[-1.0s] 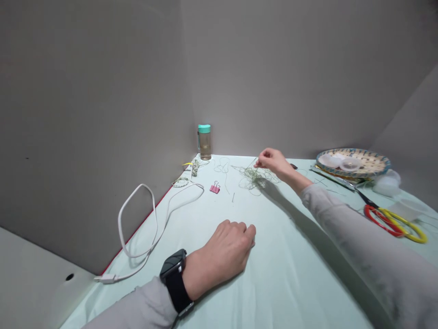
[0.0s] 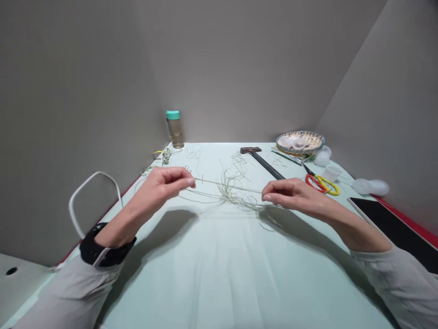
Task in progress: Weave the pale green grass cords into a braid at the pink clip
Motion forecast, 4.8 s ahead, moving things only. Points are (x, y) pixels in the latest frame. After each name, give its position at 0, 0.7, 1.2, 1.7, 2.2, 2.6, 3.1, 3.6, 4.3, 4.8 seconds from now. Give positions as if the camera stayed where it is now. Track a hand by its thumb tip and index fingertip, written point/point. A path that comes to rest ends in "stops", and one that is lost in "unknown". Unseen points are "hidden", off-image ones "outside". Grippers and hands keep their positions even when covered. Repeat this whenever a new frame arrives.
tangled bundle of pale green grass cords: (231, 195) (234, 211) (248, 225) (248, 227) (231, 227) (235, 222) (235, 225) (239, 225) (242, 228) (237, 225)
single pale green grass cord: hidden hidden hidden hidden hidden (200, 221) (164, 177) (240, 199) (238, 183) (238, 143)
left hand: (195, 180)/(193, 189) (170, 167)/(174, 164) (222, 223)/(227, 220) (221, 221)/(224, 223) (228, 219)/(240, 204) (198, 179)/(199, 200) (153, 154)/(158, 170) (206, 190)/(202, 203) (214, 210)/(207, 216) (213, 211)/(208, 218)
right hand: (262, 198)/(267, 205) (277, 218)/(273, 225) (236, 164)/(236, 158) (238, 186)/(230, 188) (233, 227)/(222, 234) (229, 267)/(215, 276) (259, 179)/(258, 180) (262, 174)/(263, 173) (243, 160)/(247, 162) (253, 99)/(256, 92)

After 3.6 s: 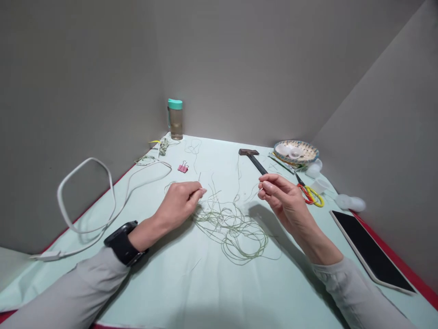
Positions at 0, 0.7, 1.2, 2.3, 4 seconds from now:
single pale green grass cord: (236, 203) (235, 187) (241, 147) (225, 213) (181, 244)
left hand: (203, 189)/(197, 202) (208, 209)/(201, 215) (207, 209)/(201, 216) (220, 208)/(226, 213) (175, 220)/(175, 238)
right hand: (261, 182)/(261, 180) (244, 166)/(247, 167) (265, 107)/(268, 100) (231, 195)/(234, 192) (267, 162)/(262, 161)

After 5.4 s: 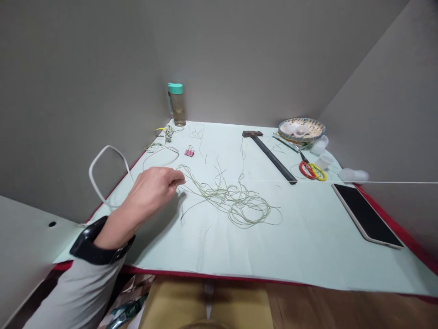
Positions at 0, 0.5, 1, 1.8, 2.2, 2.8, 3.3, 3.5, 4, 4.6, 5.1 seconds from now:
tangled bundle of pale green grass cords: (236, 202) (236, 202) (236, 202) (236, 202) (236, 202) (236, 202) (223, 192) (229, 171) (236, 162) stops
single pale green grass cord: (308, 182) (298, 195) (285, 210) (195, 244) (229, 238) (227, 245) (220, 255) (192, 257) (197, 255) (192, 258) (185, 259)
left hand: (176, 182)/(183, 187) (163, 164)/(182, 156) (168, 181)/(182, 176) (197, 222)/(202, 237) (134, 218)/(123, 225) (130, 218)/(120, 228) (167, 216)/(169, 234) (167, 216)/(173, 236) (173, 220)/(179, 239) (173, 221)/(179, 238) (173, 217)/(179, 230)

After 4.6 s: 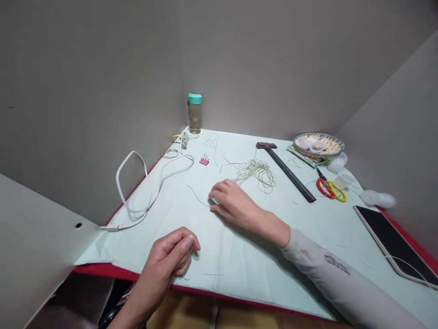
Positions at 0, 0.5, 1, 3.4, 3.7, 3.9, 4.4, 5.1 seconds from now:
tangled bundle of pale green grass cords: (255, 174) (255, 174) (255, 174) (313, 164) (262, 181) stops
single pale green grass cord: (212, 274) (208, 276) (198, 291) hidden (215, 272) (214, 267) (242, 239) (254, 237)
right hand: (212, 202)/(211, 201) (211, 215)/(214, 221) (224, 271)/(224, 289) (360, 105)/(364, 107) (282, 144)/(282, 130) (241, 196)/(231, 191) (243, 229)/(245, 239) (255, 238)/(256, 238)

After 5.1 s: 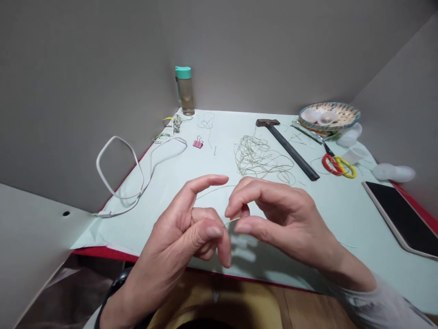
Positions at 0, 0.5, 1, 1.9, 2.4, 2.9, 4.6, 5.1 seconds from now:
single pale green grass cord: (231, 221) (228, 221) (227, 227) (226, 233) (227, 239) (229, 241) (359, 191) (279, 188)
left hand: (227, 207)/(224, 182) (225, 206)/(231, 189) (234, 213)/(240, 179) (239, 225)/(245, 179) (232, 233)/(243, 182) (237, 227)/(241, 178) (175, 176)/(171, 187) unknown
right hand: (230, 223)/(232, 223) (228, 210)/(229, 224) (225, 220)/(226, 225) (226, 239)/(216, 240) (226, 242)/(221, 246) (223, 241)/(228, 243) unknown

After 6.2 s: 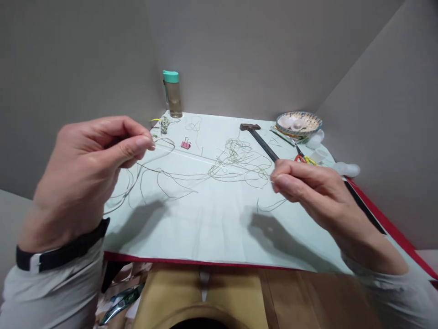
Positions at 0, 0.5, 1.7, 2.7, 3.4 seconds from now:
single pale green grass cord: (212, 162) (247, 162) (173, 171) hidden (201, 181)
left hand: (157, 140)/(151, 148) (147, 138)/(143, 140) (136, 126)/(124, 126) unknown
right hand: (277, 175)/(282, 198) (342, 187)/(342, 195) (204, 197)/(203, 212) (289, 175)/(283, 172) (198, 129)/(218, 160)

